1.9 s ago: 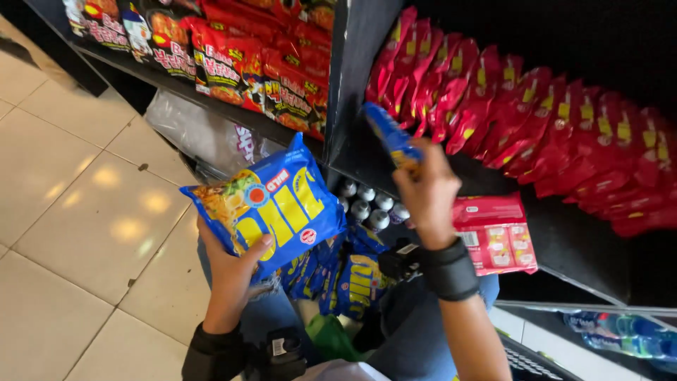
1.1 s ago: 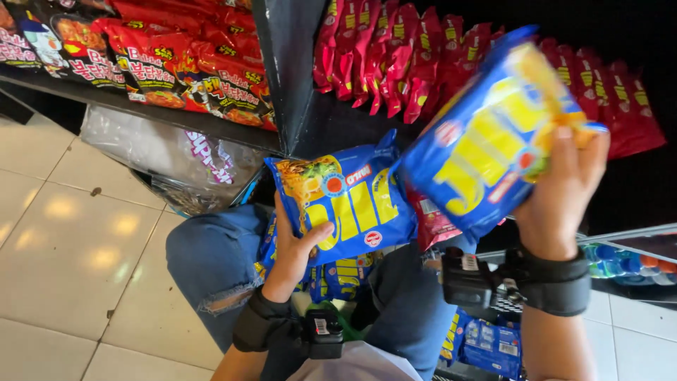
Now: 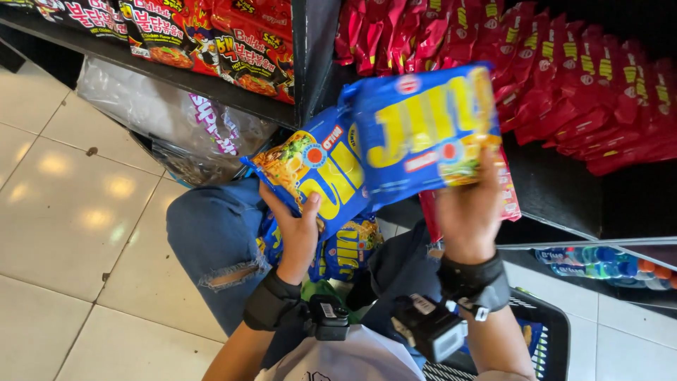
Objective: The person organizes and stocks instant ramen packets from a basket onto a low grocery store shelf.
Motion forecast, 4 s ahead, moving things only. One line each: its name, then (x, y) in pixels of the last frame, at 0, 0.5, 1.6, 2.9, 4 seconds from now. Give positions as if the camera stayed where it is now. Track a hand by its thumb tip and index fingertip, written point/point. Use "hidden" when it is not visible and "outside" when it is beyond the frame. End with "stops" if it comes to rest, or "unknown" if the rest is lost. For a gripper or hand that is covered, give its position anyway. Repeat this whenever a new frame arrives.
bunch of blue Jin ramen packets: (312, 175) (285, 166) (299, 164) (304, 154) (362, 94)
blue Jin Mild ramen packet: (425, 132) (372, 161) (377, 160) (351, 142) (360, 142)
left hand: (315, 195)/(268, 174) (312, 190)/(273, 166) (308, 187)/(275, 166) (307, 163)/(299, 137) (343, 168)/(317, 99)
right hand: (489, 151)/(475, 130) (428, 169)/(435, 177) (432, 181)/(439, 137) (353, 175)/(379, 125) (356, 167)/(405, 103)

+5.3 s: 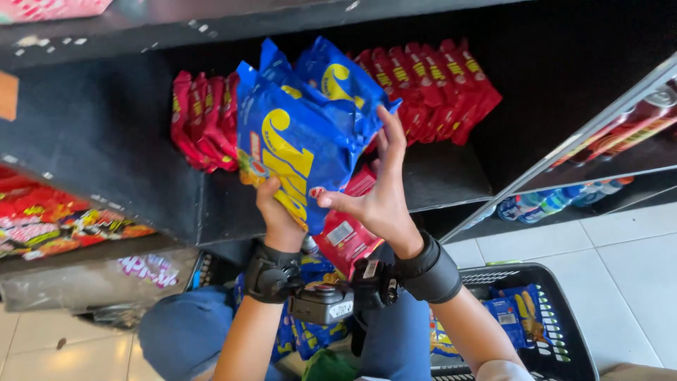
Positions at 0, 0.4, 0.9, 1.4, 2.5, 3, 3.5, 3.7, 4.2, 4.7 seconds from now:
bunch of blue Jin ramen packets: (328, 95) (492, 52) (491, 56) (486, 76) (492, 79) hidden hidden hidden hidden hidden
blue Jin Mild ramen packet: (288, 153) (424, 81) (464, 46) (473, 59) (477, 76) hidden hidden hidden hidden hidden
blue Jin ramen packet: (442, 339) (442, 339) (442, 339) (442, 339) (442, 339) (442, 339) (442, 339) (442, 339) (394, 326) (358, 342)
blue Jin ramen packet: (527, 314) (527, 314) (527, 314) (527, 314) (527, 314) (527, 314) (527, 314) (527, 314) (505, 290) (511, 296)
left hand: (275, 179)/(281, 140) (385, 102)/(400, 96) (474, 74)/(483, 61) (483, 78)/(461, 29) (468, 90)/(466, 48) unknown
right hand: (316, 202)/(377, 115) (426, 118)/(474, 55) (482, 15)/(479, 12) (507, 31)/(516, 4) (517, 78)/(536, 53) unknown

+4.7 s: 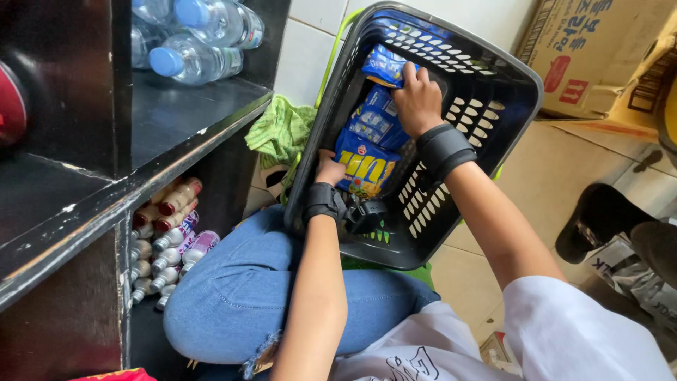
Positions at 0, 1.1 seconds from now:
blue Jin ramen packet: (365, 166) (359, 121)
blue Jin ramen packet: (387, 67) (365, 47)
left hand: (345, 164)/(332, 152) (380, 122)/(375, 115)
right hand: (402, 99)/(400, 96) (405, 75)/(406, 72)

